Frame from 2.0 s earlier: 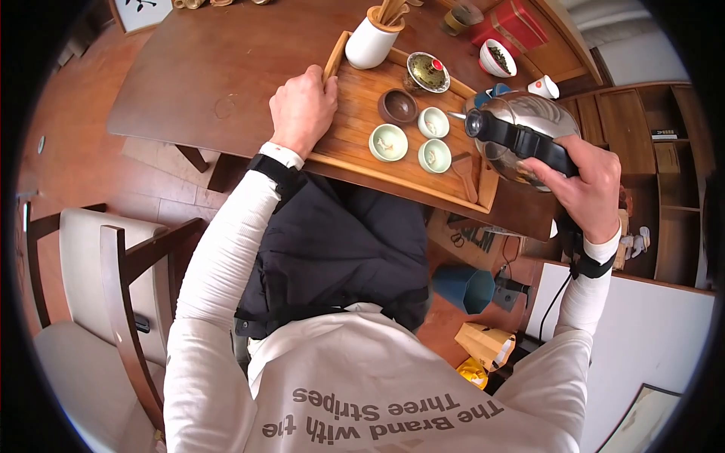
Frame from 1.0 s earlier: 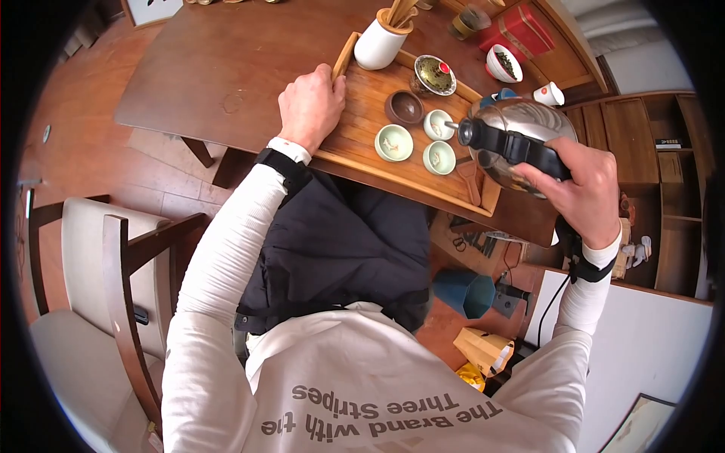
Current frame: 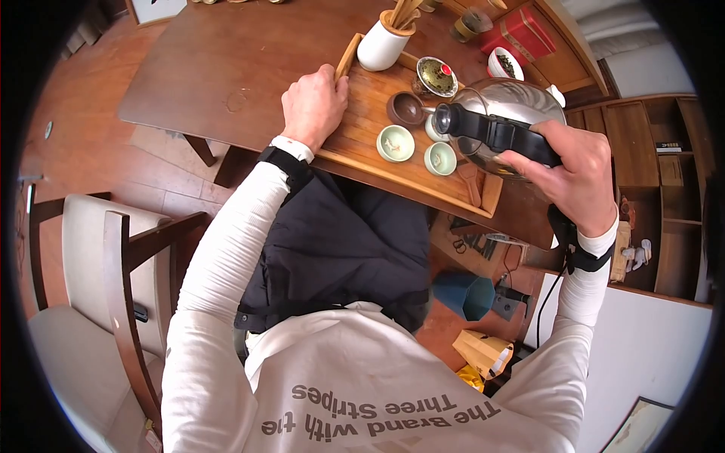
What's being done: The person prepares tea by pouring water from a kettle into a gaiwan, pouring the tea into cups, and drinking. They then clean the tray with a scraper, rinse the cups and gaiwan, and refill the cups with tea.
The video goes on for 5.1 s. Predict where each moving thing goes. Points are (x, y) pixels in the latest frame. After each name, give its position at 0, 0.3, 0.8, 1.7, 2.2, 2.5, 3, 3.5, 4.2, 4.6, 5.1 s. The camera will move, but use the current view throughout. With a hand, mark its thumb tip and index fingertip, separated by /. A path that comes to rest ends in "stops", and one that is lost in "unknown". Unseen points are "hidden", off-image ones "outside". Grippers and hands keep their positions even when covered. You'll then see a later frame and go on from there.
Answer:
stainless steel kettle with black handle: (507, 125) (499, 163) (500, 133) (512, 136) (496, 133) (495, 162) (528, 159) (565, 209) (547, 202) (546, 195) (548, 194)
left hand: (344, 79)/(327, 86) (345, 79)/(329, 86) (344, 79)/(327, 86) (344, 79)/(328, 86) (344, 79)/(328, 85) (344, 79)/(327, 86) (345, 79)/(328, 85) (346, 79)/(328, 87) (359, 80)/(356, 63) (401, 164)/(389, 128) (404, 155)/(395, 119)
right hand: (507, 157)/(542, 146) (508, 192)/(536, 170) (509, 166)/(539, 148) (520, 163)/(541, 146) (505, 163)/(531, 146) (508, 200)/(537, 175) (536, 184)/(555, 163) (605, 242)/(591, 247) (563, 224)/(553, 226) (549, 216)/(543, 219) (525, 205)/(510, 212)

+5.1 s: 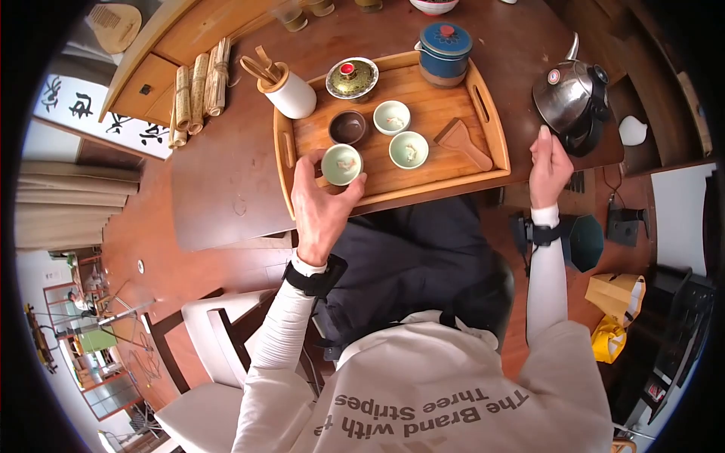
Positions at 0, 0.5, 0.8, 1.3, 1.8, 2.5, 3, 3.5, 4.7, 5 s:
pale green teacup: (341, 165) (325, 112) (314, 76) (343, 155) (352, 167) (359, 169) (367, 171) stops
pale green teacup: (408, 151) (408, 151) (408, 151) (408, 151) (408, 151) (398, 150) (320, 113) (322, 98) (425, 165) (425, 165)
left hand: (359, 178)/(329, 155) (316, 128)/(321, 88) (278, 88)/(320, 42) (353, 166)/(322, 142) (361, 180)/(334, 150) (407, 164)/(381, 135) (313, 128)/(310, 90) (322, 116)/(306, 76) (407, 127)/(383, 111) (405, 123)/(381, 102)
right hand: (545, 132)/(536, 149) (529, 128)/(528, 146) stops

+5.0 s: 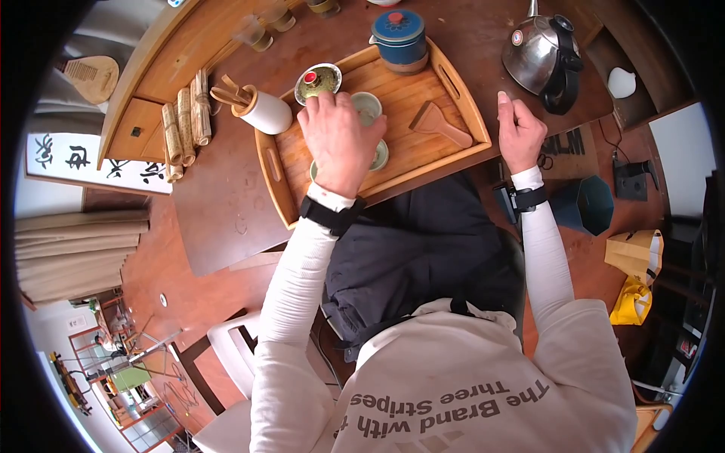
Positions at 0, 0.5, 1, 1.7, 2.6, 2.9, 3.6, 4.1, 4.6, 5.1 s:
pale green teacup: (366, 108) (297, 124) (285, 102) (383, 111) (372, 114) stops
left hand: (375, 117)/(347, 102) (300, 136)/(293, 105) (307, 114)/(276, 84) (388, 120)/(365, 103) (314, 147)/(314, 133) (330, 136)/(310, 114) (406, 132)/(384, 103) (271, 266)/(268, 265) (314, 294)/(304, 288) (327, 280)/(328, 286)

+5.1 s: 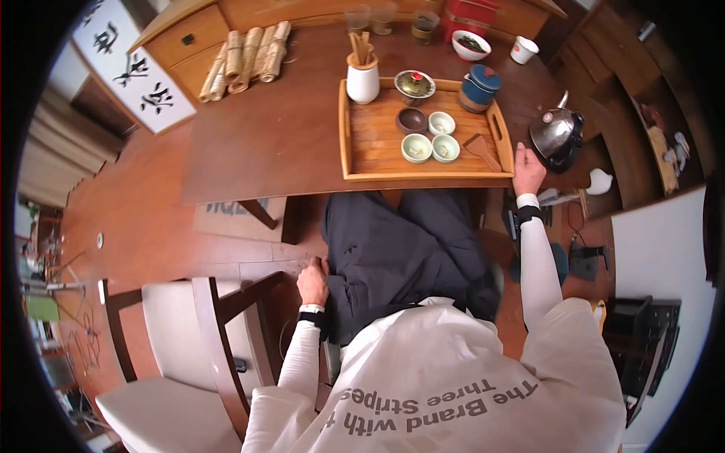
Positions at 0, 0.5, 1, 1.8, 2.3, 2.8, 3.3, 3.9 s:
left hand: (325, 257)/(320, 265) (325, 258)/(320, 264) (321, 256)/(319, 259) (363, 123)/(364, 102) (363, 126)/(366, 106) stops
right hand: (519, 144)/(519, 157) (520, 143)/(521, 159) (483, 146)/(490, 156) (436, 283)/(426, 288) (445, 308)/(434, 302) (439, 303)/(433, 307) (432, 300)/(433, 306) (434, 292)/(429, 304)

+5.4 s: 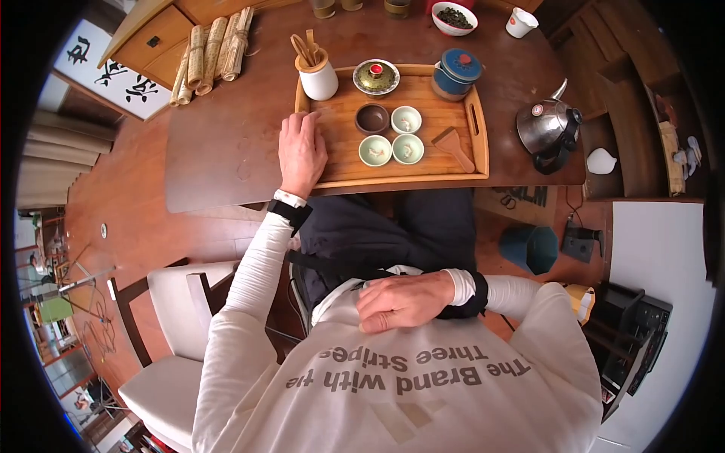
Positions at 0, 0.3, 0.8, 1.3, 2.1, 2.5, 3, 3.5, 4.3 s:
pale green teacup: (375, 151) (375, 151) (375, 151) (375, 151) (374, 151) (339, 122) (369, 111) (388, 85) (365, 153)
left hand: (315, 130)/(318, 114) (315, 131)/(317, 114) (316, 132)/(318, 113) (322, 131)/(321, 115) (380, 168)/(364, 143) (352, 136)/(326, 112) (360, 126)/(369, 98) (361, 100)/(381, 75) (364, 167)/(346, 143)
right hand: (366, 333)/(374, 328) (370, 332)/(373, 328) (394, 247)/(399, 245) (469, 128)/(475, 133) (474, 126)/(479, 132) stops

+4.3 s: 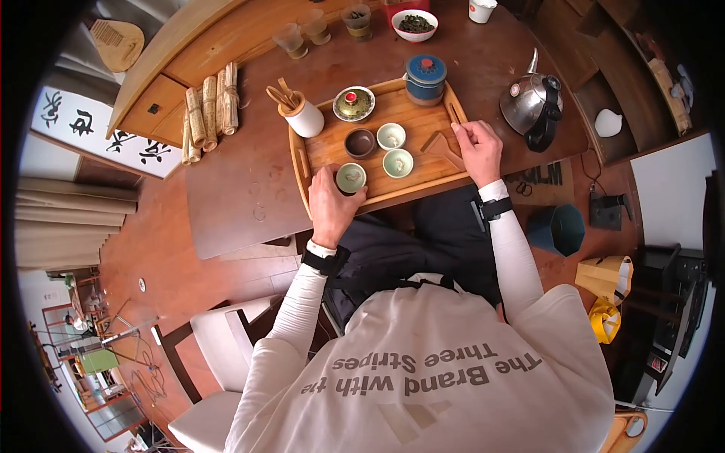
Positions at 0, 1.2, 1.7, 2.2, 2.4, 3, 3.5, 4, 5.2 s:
pale green teacup: (398, 163) (332, 133) (333, 111) (357, 138) (391, 163) (398, 168) stops
left hand: (361, 189)/(340, 170) (353, 147)/(325, 121) (323, 129)/(344, 100) (368, 151)/(349, 123) (400, 173)/(380, 149) (403, 146)/(378, 131) (404, 144)/(378, 128) (347, 170)/(333, 163) (319, 179)/(317, 167)
right hand: (456, 126)/(462, 130) (457, 126)/(464, 131) (458, 126)/(465, 131) (457, 125)/(464, 131) (457, 126)/(464, 131) (457, 125)/(465, 131) (458, 125)/(465, 131) (458, 124)/(464, 128) (547, 109)/(545, 129)

